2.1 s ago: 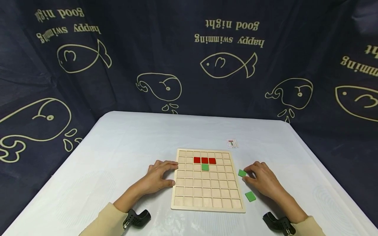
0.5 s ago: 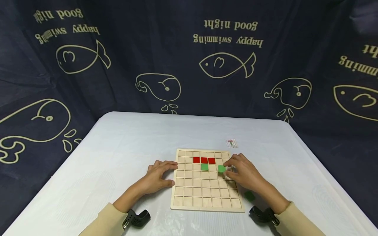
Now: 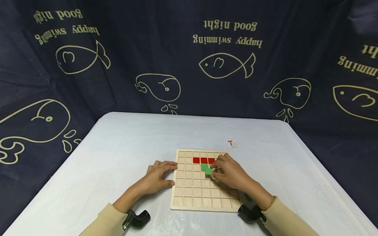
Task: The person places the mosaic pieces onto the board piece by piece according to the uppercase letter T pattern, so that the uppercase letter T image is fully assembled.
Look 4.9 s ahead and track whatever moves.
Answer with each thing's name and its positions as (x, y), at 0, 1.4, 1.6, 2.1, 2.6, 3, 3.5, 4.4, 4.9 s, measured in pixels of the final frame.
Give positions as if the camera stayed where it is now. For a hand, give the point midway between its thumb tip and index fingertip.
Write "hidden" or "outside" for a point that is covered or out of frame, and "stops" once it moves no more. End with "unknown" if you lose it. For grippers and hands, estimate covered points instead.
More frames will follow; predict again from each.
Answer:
right hand: (212, 173) (207, 177) (207, 177) (207, 177) (212, 174) (221, 173) (234, 178) (245, 194) (248, 199)

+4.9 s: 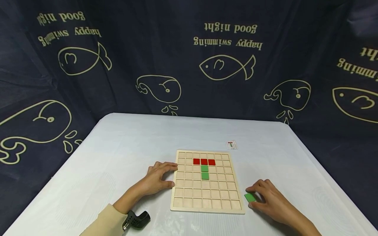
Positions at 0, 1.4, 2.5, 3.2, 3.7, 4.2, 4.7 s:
green square tile: (250, 198) (250, 196) (234, 188) (217, 183) (211, 183) (207, 183) (206, 183)
right hand: (248, 200) (252, 200) (236, 191) (219, 185) (213, 185) (208, 186) (208, 185)

